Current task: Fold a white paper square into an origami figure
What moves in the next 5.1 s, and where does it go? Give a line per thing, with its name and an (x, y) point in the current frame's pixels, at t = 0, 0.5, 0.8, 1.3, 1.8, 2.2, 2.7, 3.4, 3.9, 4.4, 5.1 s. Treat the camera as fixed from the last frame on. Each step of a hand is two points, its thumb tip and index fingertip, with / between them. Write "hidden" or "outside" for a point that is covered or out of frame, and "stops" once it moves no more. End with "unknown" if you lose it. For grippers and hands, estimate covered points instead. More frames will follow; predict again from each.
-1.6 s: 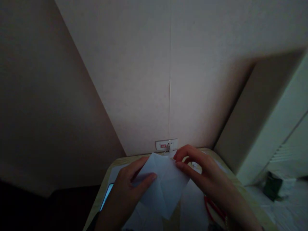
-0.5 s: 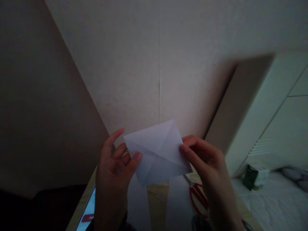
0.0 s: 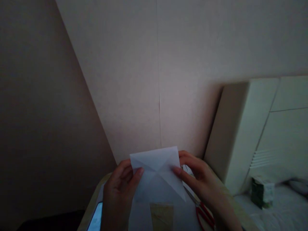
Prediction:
creased white origami paper: (157, 173) (157, 174) (160, 170) (161, 165) (165, 161) (166, 166) (167, 167) (162, 170) (161, 173) (161, 176) (166, 184)
left hand: (144, 165)/(139, 164) (143, 162)/(128, 158) (144, 165)/(134, 164) (147, 166)/(135, 162) (147, 165)/(143, 154) (141, 166)/(142, 162) (150, 167)/(144, 171) (144, 167)/(147, 172) (145, 170)/(140, 174) (155, 175)/(155, 163) (166, 184)/(166, 181)
right hand: (169, 165)/(169, 172) (171, 165)/(175, 177) (175, 162)/(179, 174) (177, 161)/(177, 172) (176, 159)/(169, 156) (176, 159)/(168, 158) (177, 162)/(170, 158) (172, 164)/(168, 162) (173, 166)/(174, 173) (177, 169)/(172, 177) (214, 177)/(171, 182)

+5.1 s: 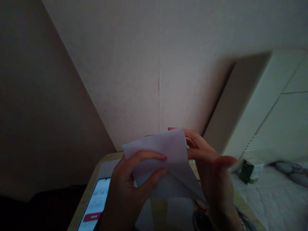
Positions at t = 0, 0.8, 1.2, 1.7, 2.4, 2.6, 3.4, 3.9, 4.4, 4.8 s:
creased white origami paper: (164, 164) (162, 161) (163, 165) (170, 172) (164, 151) (161, 150) (158, 149) (157, 147) (150, 145) (150, 146)
left hand: (163, 165)/(164, 161) (160, 163)/(163, 158) (159, 160)/(161, 163) (154, 161)/(157, 150) (153, 156)/(150, 148) (143, 148)/(129, 138) (143, 144)/(124, 133) (151, 149)/(152, 143) (144, 149)/(143, 142) (145, 150)/(146, 142)
right hand: (224, 157)/(169, 163) (178, 156)/(179, 161) (186, 166)/(172, 165) (193, 153)/(179, 156) (185, 142)/(190, 134) (181, 146)/(184, 148) (177, 139)/(179, 153) (181, 141)/(179, 149) (179, 147)/(173, 145) (174, 147)/(170, 148)

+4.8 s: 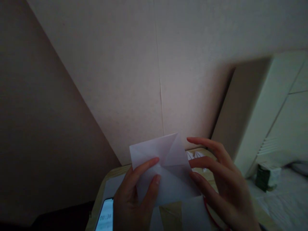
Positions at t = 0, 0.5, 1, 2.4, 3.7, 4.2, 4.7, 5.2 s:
creased white origami paper: (162, 167) (164, 171) (164, 172) (160, 175) (168, 169) (173, 173) (173, 173) (168, 171)
left hand: (156, 171)/(157, 161) (157, 173)/(155, 162) (155, 175)/(157, 163) (150, 179)/(154, 166) (161, 174)/(166, 167) (166, 176)/(174, 170) (166, 176)/(173, 173) (156, 177)/(163, 172)
right hand: (190, 168)/(185, 170) (187, 170)/(182, 174) (188, 170)/(181, 170) (200, 170)/(191, 171) (194, 164)/(193, 172) (195, 183)/(187, 175) (195, 172)/(188, 185) (189, 172)/(183, 186)

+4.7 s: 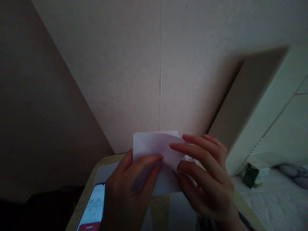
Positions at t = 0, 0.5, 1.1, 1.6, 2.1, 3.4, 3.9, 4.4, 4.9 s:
creased white origami paper: (161, 160) (156, 159) (156, 155) (156, 149) (156, 151) (157, 151) (159, 150) (159, 150) (155, 140)
left hand: (154, 164)/(161, 161) (144, 163)/(152, 160) (142, 160)/(123, 134) (134, 155)/(119, 153) (138, 153)/(123, 150) (133, 153)/(138, 158) unknown
right hand: (183, 162)/(174, 173) (177, 161)/(169, 173) (180, 156)/(175, 160) (178, 152)/(173, 157) (177, 150)/(171, 158) (176, 150)/(176, 170) (176, 153)/(170, 161) (176, 159)/(169, 162) (174, 159)/(162, 159)

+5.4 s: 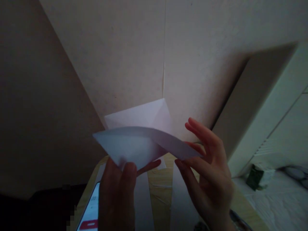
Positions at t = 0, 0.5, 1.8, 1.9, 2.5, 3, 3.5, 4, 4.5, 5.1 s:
creased white origami paper: (147, 137) (151, 139) (161, 155) (162, 156) (162, 155) (160, 156) (158, 152) (161, 156) (157, 150) (152, 148)
right hand: (179, 158)/(166, 160) (185, 152)/(174, 150) (185, 154)/(180, 152) (186, 155)/(181, 152) (195, 155)/(192, 154) (190, 167)/(178, 160) (195, 156)/(181, 153) (180, 163)/(171, 158) (183, 153)/(180, 152) (178, 153)/(176, 153)

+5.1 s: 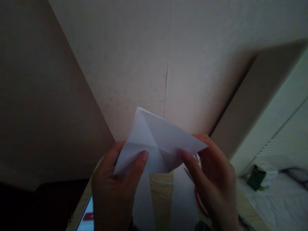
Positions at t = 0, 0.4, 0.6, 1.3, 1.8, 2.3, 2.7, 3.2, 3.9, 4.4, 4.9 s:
creased white origami paper: (155, 144) (166, 155) (164, 162) (167, 160) (173, 161) (178, 158) (166, 147) (156, 136) (161, 148) (164, 157) (169, 156)
left hand: (147, 149)/(139, 151) (160, 156)/(151, 152) (155, 151)/(142, 140) (164, 150)/(156, 142) (161, 154)/(159, 150) (166, 151)/(156, 134) (155, 147)/(147, 141) (146, 146)/(139, 145) (152, 146)/(148, 151) (165, 153)/(158, 155) (160, 153)/(159, 154)
right hand: (181, 149)/(180, 150) (179, 149)/(177, 157) (179, 151)/(180, 162) (183, 148)/(175, 149) (175, 154)/(170, 142) (184, 149)/(181, 153) (188, 147)/(182, 150) (182, 146)/(178, 148) (182, 145)/(187, 133) (179, 149)/(186, 161) (183, 147)/(182, 151)

